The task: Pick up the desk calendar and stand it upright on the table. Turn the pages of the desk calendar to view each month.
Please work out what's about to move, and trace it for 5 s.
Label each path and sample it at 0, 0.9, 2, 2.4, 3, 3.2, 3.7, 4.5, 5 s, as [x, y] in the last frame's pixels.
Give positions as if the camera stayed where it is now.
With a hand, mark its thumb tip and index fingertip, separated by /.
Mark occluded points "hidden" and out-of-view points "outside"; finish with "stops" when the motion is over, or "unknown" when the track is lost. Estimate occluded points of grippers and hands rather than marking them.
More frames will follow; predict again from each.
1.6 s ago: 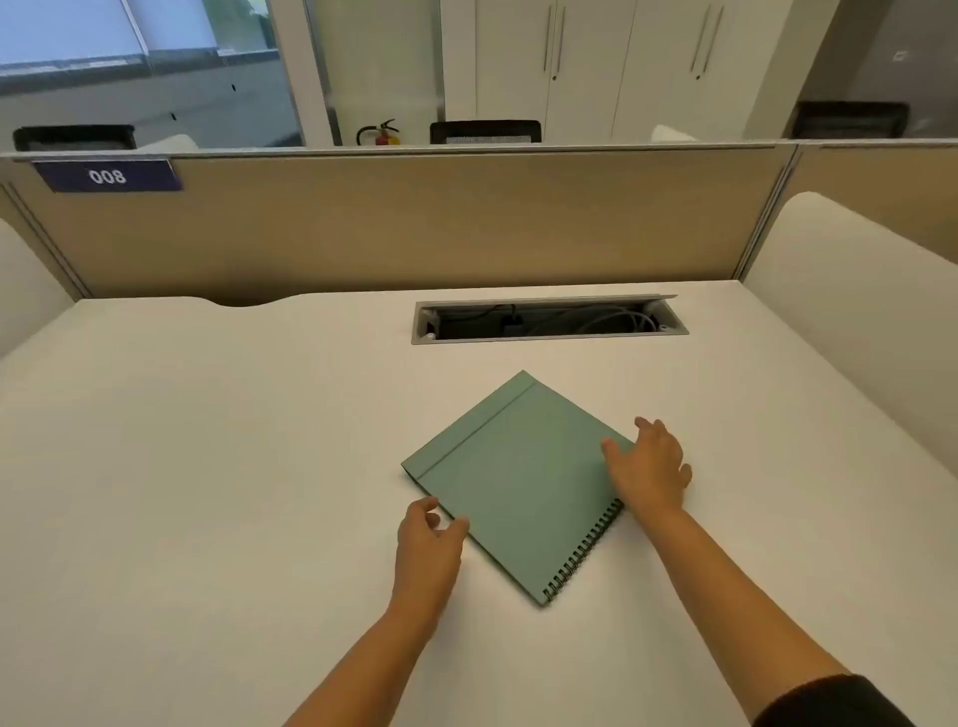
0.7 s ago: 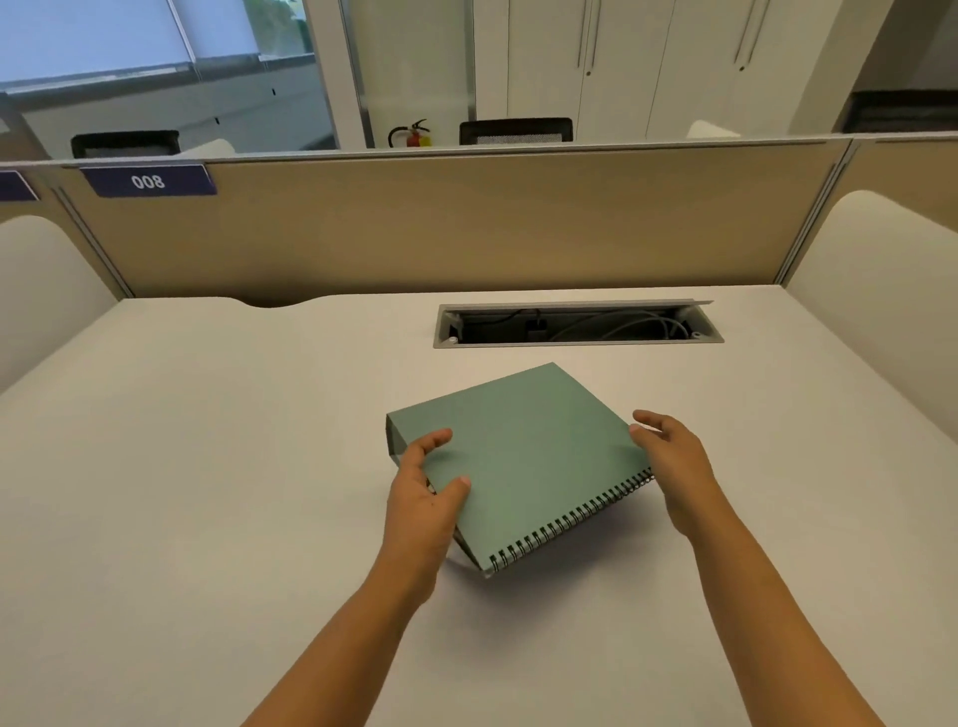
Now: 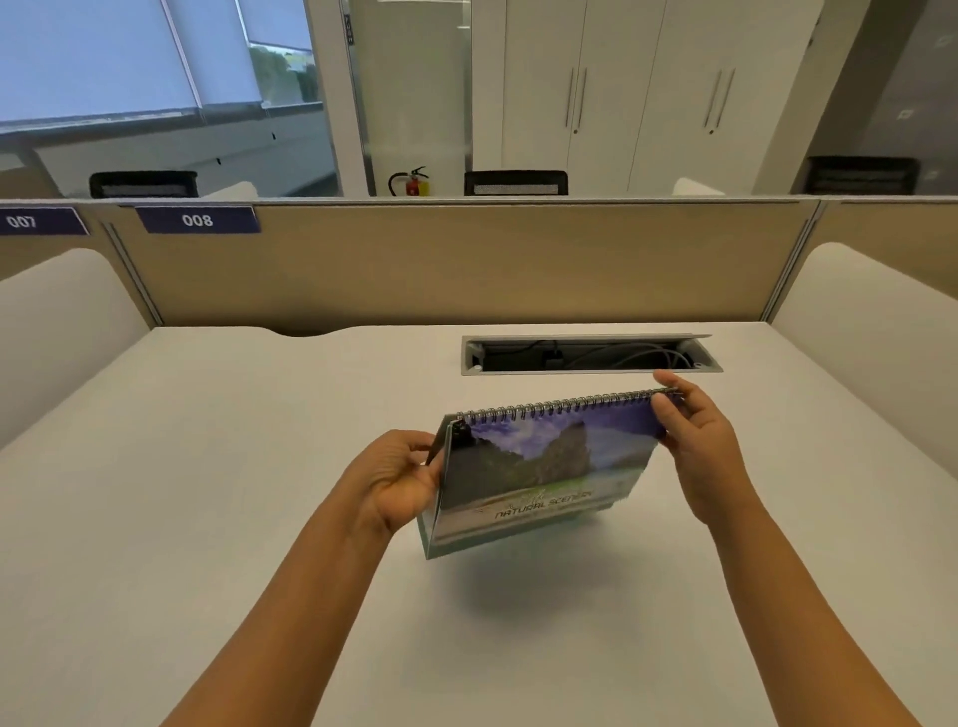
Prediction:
green spiral-bound desk calendar: [542, 468] [487, 448] [348, 408] [306, 403] [341, 325] [345, 330] [347, 339] stops
left hand: [455, 443]/[457, 432] [391, 434]/[405, 439] [241, 437]/[269, 433] [212, 413]/[238, 412] [272, 339]/[288, 338] [279, 347]/[293, 345] [279, 357]/[292, 356] [268, 364]/[262, 359] [246, 377]/[242, 364]
right hand: [658, 393]/[652, 373] [588, 362]/[585, 377] [440, 346]/[424, 350] [392, 365]/[381, 370] [405, 300]/[397, 298] [404, 304]/[395, 301] [404, 313]/[396, 308] [413, 311]/[428, 316] [415, 303]/[424, 312]

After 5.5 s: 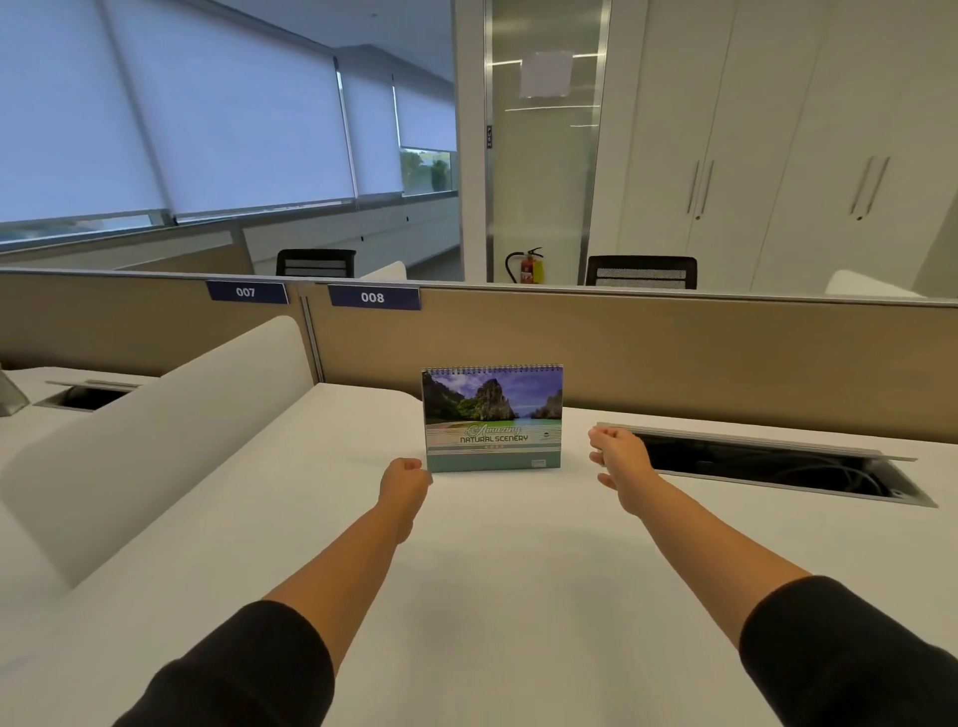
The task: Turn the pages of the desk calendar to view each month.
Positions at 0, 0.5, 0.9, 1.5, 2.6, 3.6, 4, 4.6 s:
left hand: [424, 483]/[417, 467] [421, 472]/[404, 454] [435, 456]/[412, 437] [433, 463]/[430, 444] [427, 448]/[420, 440] [417, 433]/[432, 443] [405, 422]/[432, 429] [401, 423]/[433, 430]
right hand: [591, 431]/[589, 433] [577, 451]/[578, 446] [552, 450]/[572, 437] [558, 457]/[548, 438] [597, 322]/[543, 335] [592, 436]/[593, 441] [558, 474]/[570, 470] [571, 460]/[574, 461]

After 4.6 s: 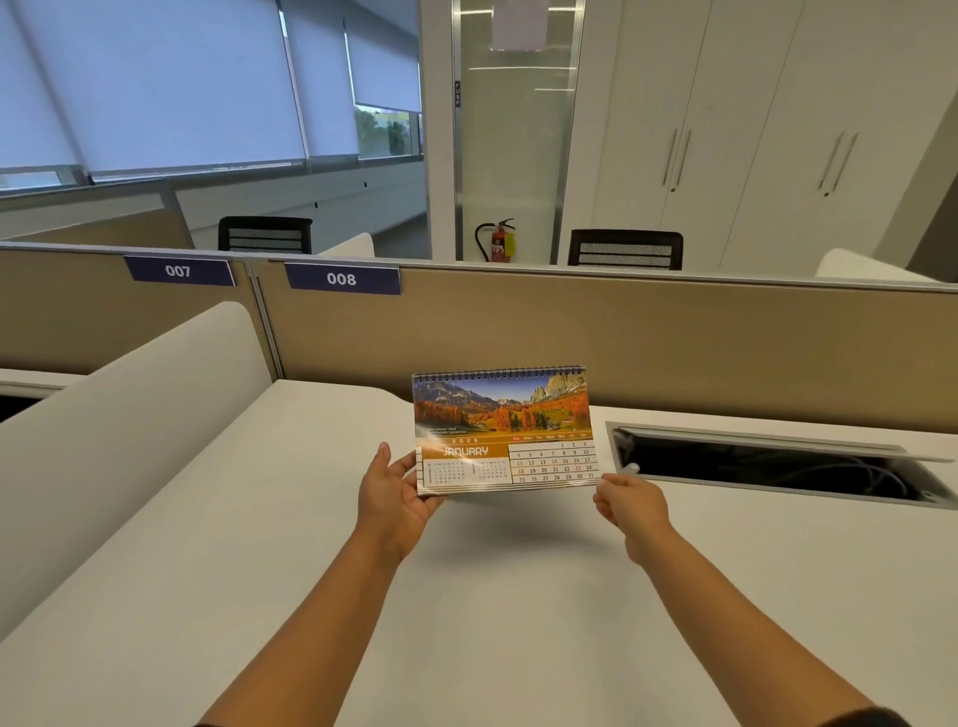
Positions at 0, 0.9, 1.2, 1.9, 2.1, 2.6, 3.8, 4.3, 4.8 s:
right hand: [601, 483]/[601, 480] [615, 446]/[614, 453] [610, 412]/[591, 427] [511, 317]/[497, 308] [506, 333]/[497, 333] [611, 422]/[617, 411] [605, 458]/[605, 461] [615, 444]/[599, 461] [600, 350]/[535, 355]

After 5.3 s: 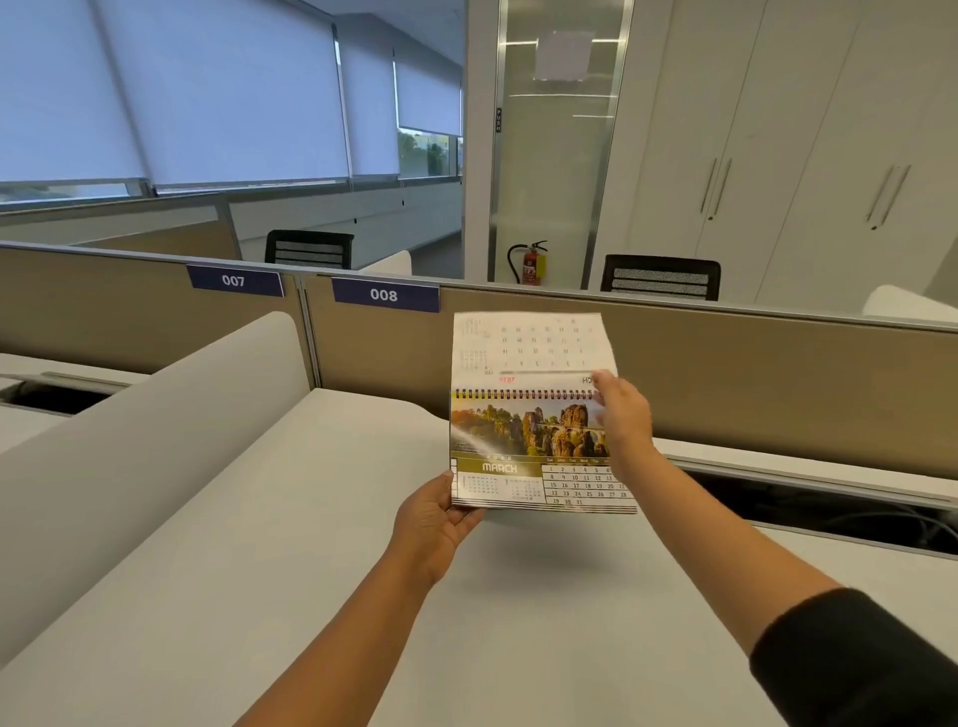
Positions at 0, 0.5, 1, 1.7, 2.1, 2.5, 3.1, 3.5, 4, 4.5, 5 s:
left hand: [457, 476]/[472, 474] [463, 484]/[475, 477] [512, 521]/[514, 499] [510, 500]/[504, 490] [533, 457]/[510, 451] [493, 381]/[450, 308] [477, 346]/[417, 341] [440, 359]/[442, 358] [481, 528]/[470, 481] [463, 538]/[457, 497] [462, 499]/[462, 479]
right hand: [602, 373]/[585, 379] [622, 511]/[574, 515] [600, 496]/[547, 484] [612, 490]/[561, 478] [623, 484]/[575, 474] [625, 491]/[577, 478] [635, 489]/[581, 473] [620, 488]/[582, 475] [600, 491]/[578, 482] stops

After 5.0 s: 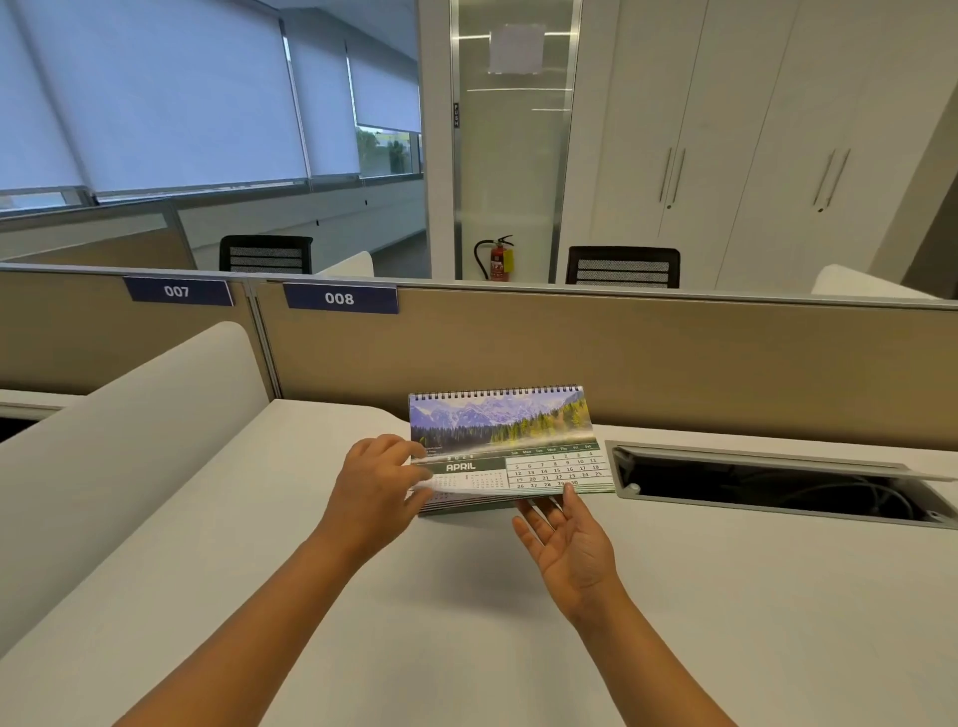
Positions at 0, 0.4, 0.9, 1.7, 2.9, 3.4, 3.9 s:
left hand: [424, 507]/[422, 486] [422, 474]/[417, 470] [425, 320]/[414, 329] [462, 532]/[457, 478] [427, 348]/[420, 354] [417, 359]/[408, 358] [415, 374]/[399, 369]
right hand: [562, 486]/[543, 478] [561, 486]/[543, 480] [565, 488]/[541, 477] [569, 487]/[544, 479] [594, 494]/[552, 487] [608, 503]/[566, 495] [609, 510]/[568, 501]

